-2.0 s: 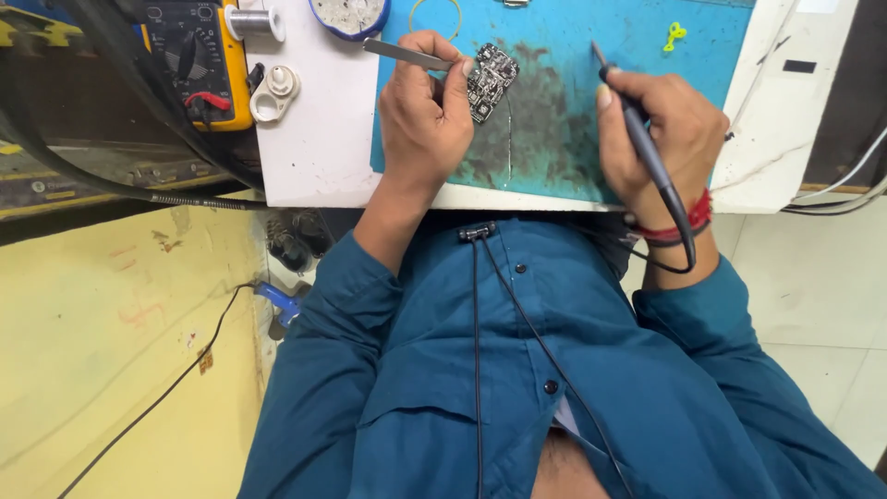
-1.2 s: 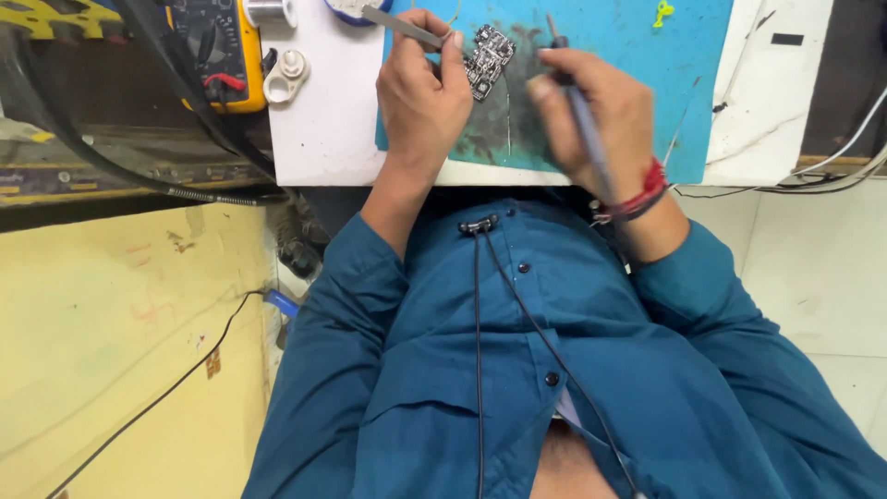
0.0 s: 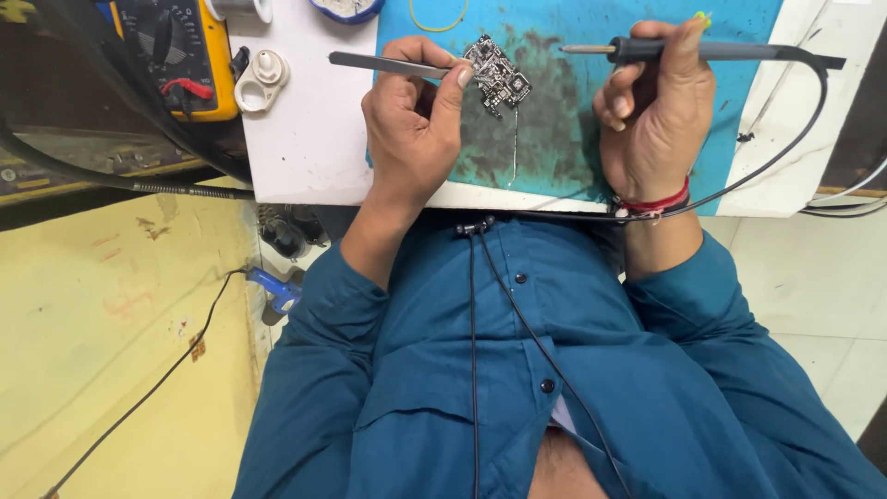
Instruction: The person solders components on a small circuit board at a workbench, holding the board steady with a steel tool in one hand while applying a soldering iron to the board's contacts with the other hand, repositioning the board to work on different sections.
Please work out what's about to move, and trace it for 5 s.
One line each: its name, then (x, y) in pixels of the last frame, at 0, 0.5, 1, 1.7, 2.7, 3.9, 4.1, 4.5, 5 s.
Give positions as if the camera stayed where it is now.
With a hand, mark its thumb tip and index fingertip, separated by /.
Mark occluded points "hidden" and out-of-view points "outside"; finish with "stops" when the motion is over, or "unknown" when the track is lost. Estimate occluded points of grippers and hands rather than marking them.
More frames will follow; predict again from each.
small black circuit board: (498, 75) (505, 59) (499, 57) (515, 66) (513, 64) (519, 71) stops
steel tweezers: (396, 67) (414, 53) (414, 49) (437, 60) (437, 60) (443, 68) stops
gray corded soldering iron: (693, 51) (692, 65) (675, 86) (607, 134) (604, 134) (603, 143) stops
left hand: (464, 65)/(446, 59) (476, 51)/(459, 47) (475, 49)/(460, 45) (492, 61)/(478, 57) (491, 58)/(479, 55) (494, 65)/(483, 61) stops
right hand: (708, 36)/(639, 43) (646, 28)/(649, 18) (615, 23)/(619, 45) (552, 98)/(559, 104) (551, 97)/(557, 103) (549, 104)/(555, 101) (550, 101)/(557, 102) (552, 103)/(560, 103) (548, 104)/(553, 99)

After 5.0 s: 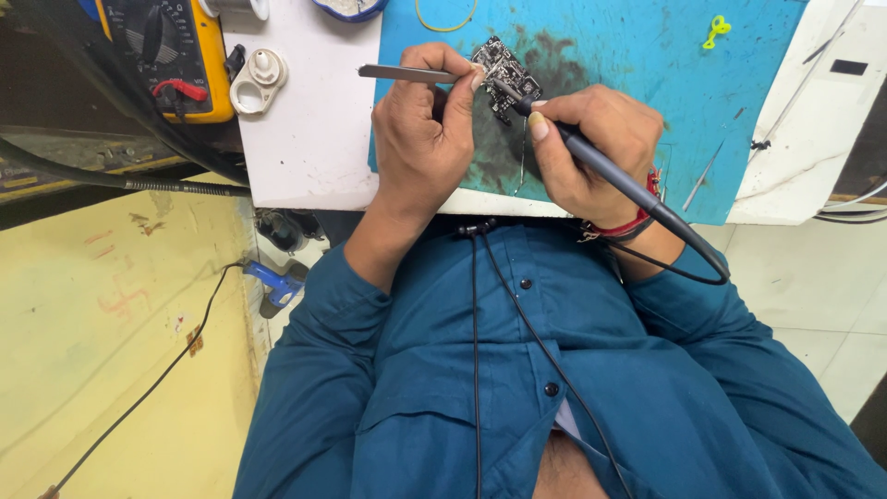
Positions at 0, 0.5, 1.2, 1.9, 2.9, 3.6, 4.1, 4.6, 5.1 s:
small black circuit board: (506, 78) (513, 82) (513, 82) (526, 77) (522, 68) stops
steel tweezers: (417, 75) (309, 55) (234, 16) (427, 83) (440, 73) (439, 67) stops
gray corded soldering iron: (596, 161) (600, 165) (613, 170) (660, 135) (634, 136) (637, 141) (629, 139) stops
left hand: (476, 70)/(463, 69) (388, 33)/(376, 20) outside/(323, 33) (494, 72)/(492, 62) (496, 69)/(495, 62) (494, 60)/(495, 56) stops
right hand: (536, 115)/(543, 109) (545, 121)/(557, 107) (561, 127)/(573, 111) (596, 101)/(600, 93) (564, 94)/(574, 92) (568, 96)/(574, 96) stops

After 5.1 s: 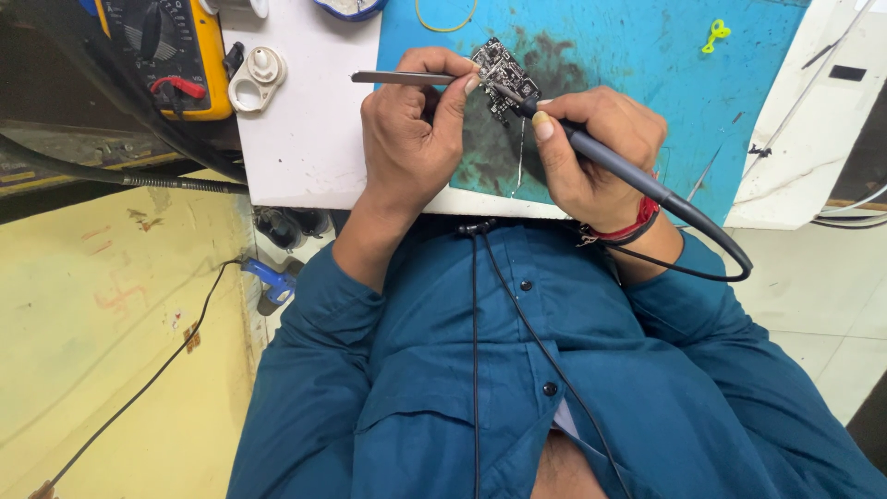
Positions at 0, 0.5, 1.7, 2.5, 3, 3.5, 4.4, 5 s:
steel tweezers: (413, 78) (416, 82) (419, 82) (423, 80) (423, 82) (422, 81) (432, 84) (437, 84)
left hand: (468, 73)/(469, 70) (472, 75)/(470, 72) (476, 76)/(474, 73) (480, 75)/(478, 72) (476, 76)/(476, 73) (476, 76)/(476, 73) (489, 78)/(486, 75) (491, 81)/(488, 78)

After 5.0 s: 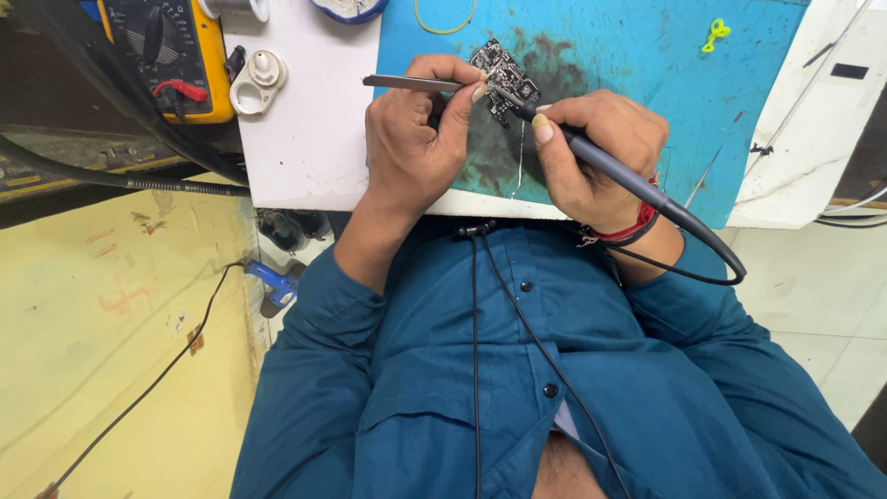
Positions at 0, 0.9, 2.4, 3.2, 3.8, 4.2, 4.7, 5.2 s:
gray corded soldering iron: (601, 162) (556, 164) (593, 158) stops
right hand: (540, 116)/(549, 116) (510, 135)/(521, 94) (526, 115)/(536, 104) (523, 114)/(535, 100) stops

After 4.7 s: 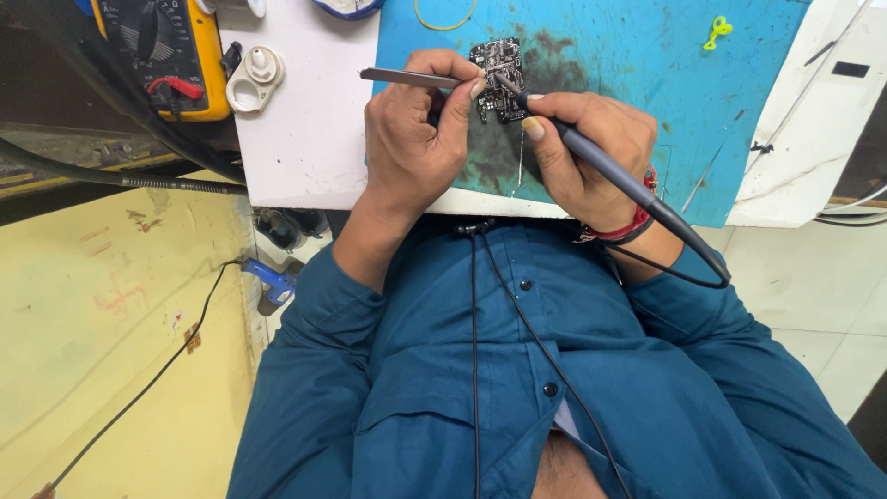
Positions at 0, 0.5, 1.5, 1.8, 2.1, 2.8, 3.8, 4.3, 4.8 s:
gray corded soldering iron: (596, 158) (593, 159) (594, 158) (592, 163) (594, 161) (579, 153) (612, 146) (601, 153) (600, 153)
right hand: (523, 119)/(536, 102) (525, 119)/(537, 102) (524, 120)/(537, 103) (523, 121)/(536, 105) (526, 121)/(539, 105) (528, 115)/(541, 75) (545, 101)/(564, 87) (528, 110)/(546, 100) (530, 112)/(545, 104)

